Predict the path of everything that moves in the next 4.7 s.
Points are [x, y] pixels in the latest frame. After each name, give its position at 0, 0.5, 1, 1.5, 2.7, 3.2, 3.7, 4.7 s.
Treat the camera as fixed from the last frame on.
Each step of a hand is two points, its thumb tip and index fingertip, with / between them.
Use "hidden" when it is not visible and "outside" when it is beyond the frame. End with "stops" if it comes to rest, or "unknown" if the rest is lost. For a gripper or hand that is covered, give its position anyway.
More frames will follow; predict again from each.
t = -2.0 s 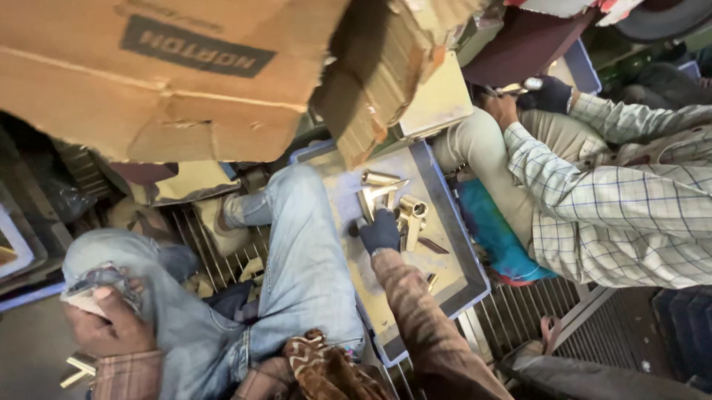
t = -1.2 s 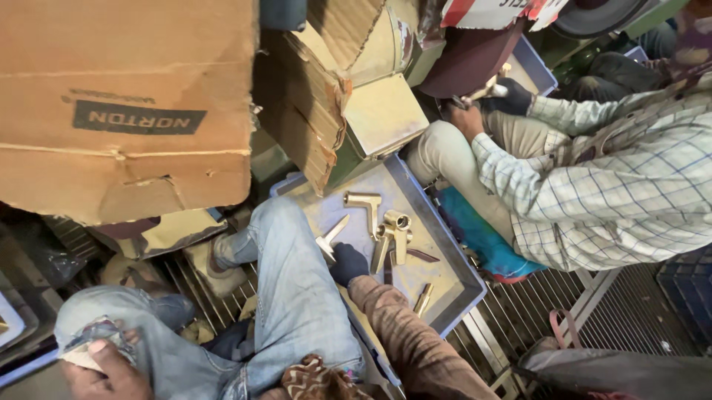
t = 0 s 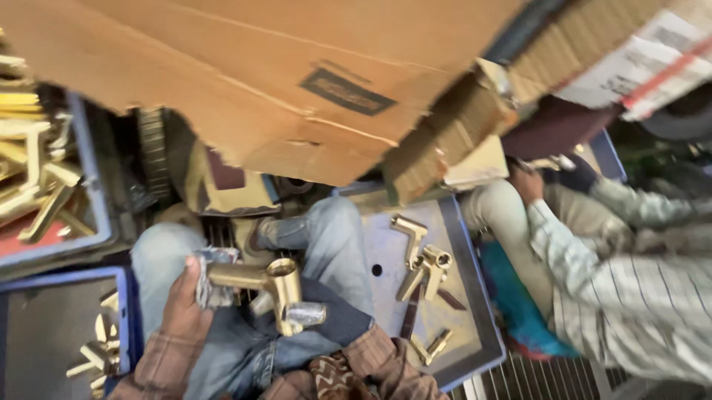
brass faucet body: [267, 280] [261, 261] [244, 230] [238, 212] [240, 197] [243, 198] [246, 197] [252, 197]
gray-blue cloth rag: [214, 278] [200, 278] [191, 255] [193, 236] [204, 221] [205, 219] [210, 217] [216, 215]
left hand: [192, 263]/[225, 262] [177, 261]/[212, 255] [185, 245]/[201, 237] [187, 223]/[201, 219] [197, 206]/[208, 205] [196, 203]/[208, 203] [202, 203]/[213, 203] [206, 198]/[218, 196]
right hand: [287, 307]/[276, 273] [284, 269]/[282, 232] [278, 217]/[259, 218] [267, 198]/[255, 199] [263, 184]/[253, 183] [271, 182]/[259, 187] [269, 185]/[258, 187] [273, 192]/[265, 189]

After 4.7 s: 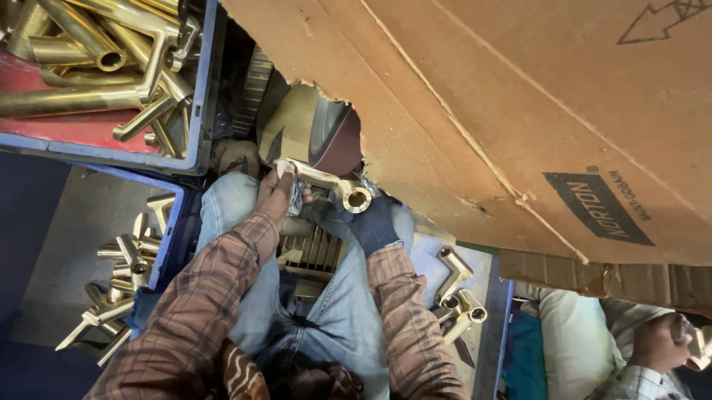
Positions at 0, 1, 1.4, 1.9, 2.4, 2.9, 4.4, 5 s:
brass faucet body: [335, 184] [347, 188] [350, 189] [356, 193] [348, 267] [350, 274] [359, 196] [337, 186]
gray-blue cloth rag: [293, 188] [304, 191] [306, 193] [310, 195] [298, 256] [302, 260] [322, 201] [300, 192]
left hand: [291, 168]/[302, 168] [303, 174]/[311, 173] [307, 173]/[315, 174] [312, 181]/[320, 179] [295, 247]/[313, 235] [297, 252]/[316, 238] [318, 185]/[325, 188] [294, 175]/[302, 182]
right hand: [358, 189]/[349, 181] [379, 190]/[364, 186] [385, 195]/[367, 191] [386, 194]/[375, 195] [635, 299]/[624, 293] [514, 289]/[517, 276] [366, 208]/[378, 193] [344, 195]/[372, 176]

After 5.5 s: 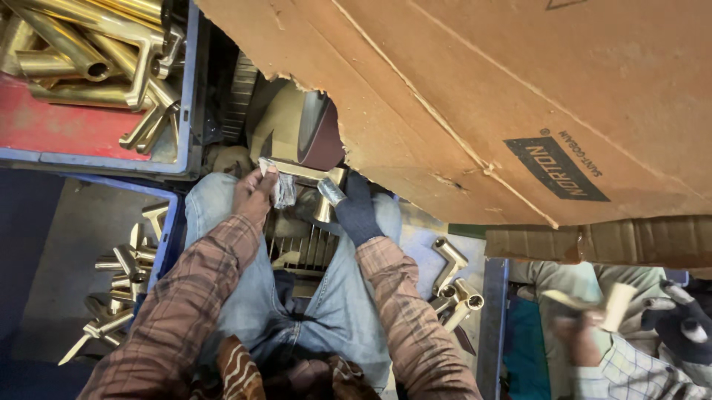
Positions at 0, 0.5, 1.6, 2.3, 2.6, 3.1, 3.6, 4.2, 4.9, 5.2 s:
brass faucet body: [319, 177] [334, 179] [333, 222] [313, 228] [303, 231] [302, 227] [302, 214] stops
gray-blue cloth rag: [280, 187] [297, 188] [291, 229] [280, 212] [277, 205] [282, 200] [292, 192] stops
left hand: [274, 173]/[282, 172] [290, 172]/[297, 176] [285, 207]/[300, 203] [283, 198]/[293, 200] [285, 196]/[291, 196] [293, 199]/[298, 194] [301, 191]/[306, 190] [302, 185]/[307, 185] stops
right hand: [322, 183]/[333, 173] [339, 187]/[355, 173] [622, 247]/[593, 230] [575, 244]/[593, 246] [571, 247]/[591, 248] [408, 240]/[422, 223] [292, 239]/[302, 219] stops

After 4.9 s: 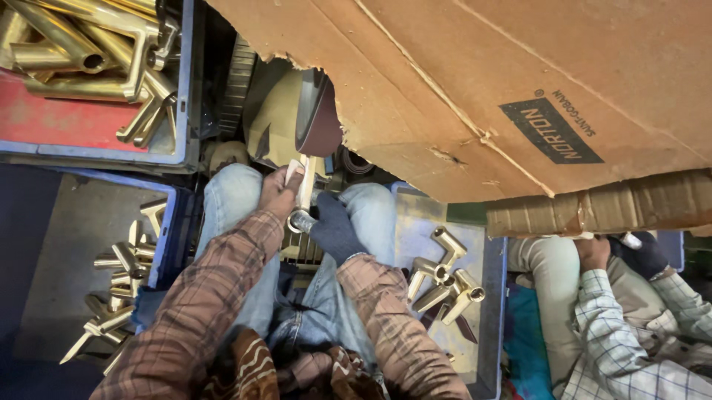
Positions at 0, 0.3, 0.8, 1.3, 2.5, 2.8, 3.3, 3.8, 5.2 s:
brass faucet body: [305, 194] [305, 195] [300, 198] [288, 227] [327, 184] [325, 172] [318, 166] [322, 162] [339, 217]
gray-blue cloth rag: [294, 173] [295, 174] [289, 176] [263, 213] [274, 190] [276, 179] [272, 165] [274, 161] [283, 210]
left hand: [301, 172]/[306, 174] [302, 171]/[308, 170] [297, 173]/[303, 174] [262, 207]/[275, 203] [268, 175]/[283, 167] [276, 173]/[277, 163] [273, 156]/[275, 156] [274, 144]/[280, 151] [277, 205]/[289, 188]
right hand: [297, 216]/[308, 201] [297, 217]/[307, 200] [296, 222]/[302, 206] [674, 278]/[666, 251] [338, 205]/[342, 183] [324, 188]/[334, 164] [318, 178]/[331, 162] [322, 174]/[336, 163] [337, 236]/[360, 205]

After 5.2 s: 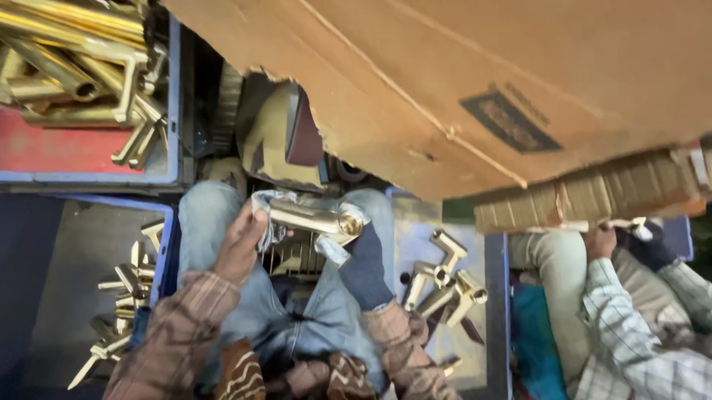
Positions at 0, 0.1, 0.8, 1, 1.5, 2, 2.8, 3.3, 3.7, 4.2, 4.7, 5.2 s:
brass faucet body: [323, 222] [323, 233] [334, 214] [336, 201] [340, 185] [336, 180] [332, 179] stops
gray-blue cloth rag: [268, 219] [265, 231] [280, 223] [289, 211] [302, 199] [302, 192] [301, 189] [300, 190] [302, 191] [299, 190] stops
left hand: [261, 214]/[274, 198] [262, 236]/[272, 213] [284, 223]/[292, 198] [290, 208]/[297, 188] [298, 188]/[305, 187] [298, 179]/[303, 180] [297, 171]/[302, 175] [296, 179]/[303, 178] [297, 180]/[303, 178] [297, 174]/[302, 177] [293, 173]/[297, 178] [289, 176]/[295, 180]
right hand: [320, 241]/[342, 209] [322, 249]/[344, 214] [335, 230]/[353, 201] [339, 217]/[354, 192] [340, 200]/[350, 183] [339, 192]/[359, 171] [359, 201]/[359, 199] [346, 196]/[366, 183] [341, 193]/[364, 172] [350, 195]/[353, 188] [348, 201]/[352, 193] [335, 192]/[348, 179]

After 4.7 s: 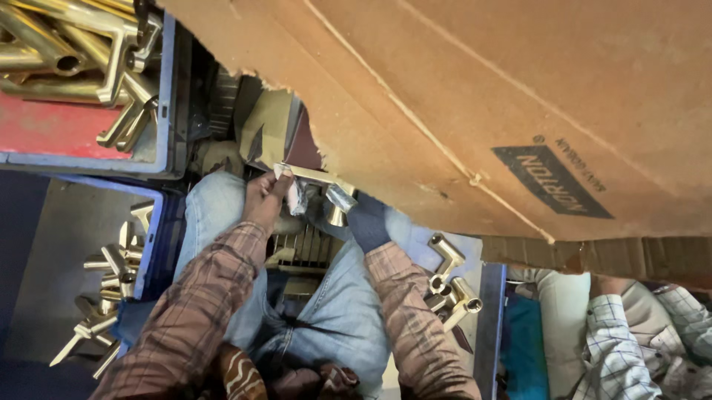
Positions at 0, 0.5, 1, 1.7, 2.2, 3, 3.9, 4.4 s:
brass faucet body: [329, 179] [330, 178] [316, 174] [309, 179] [313, 174] [306, 171] [322, 293] [307, 334]
gray-blue cloth rag: [294, 191] [291, 192] [283, 187] [278, 191] [274, 187] [272, 183] [279, 288] [313, 333]
left hand: [290, 174]/[294, 178] [285, 179]/[291, 183] [279, 166]/[283, 179] [273, 170]/[278, 176] [267, 173]/[273, 171] [266, 164]/[268, 167] [281, 280]/[303, 263] [329, 342]/[338, 320]
right hand: [348, 203]/[352, 194] [333, 198]/[348, 183] [324, 191]/[333, 185] [316, 192]/[323, 187] [314, 186]/[322, 181] [312, 178]/[317, 173] [457, 270]/[476, 258] [608, 255]/[623, 249]

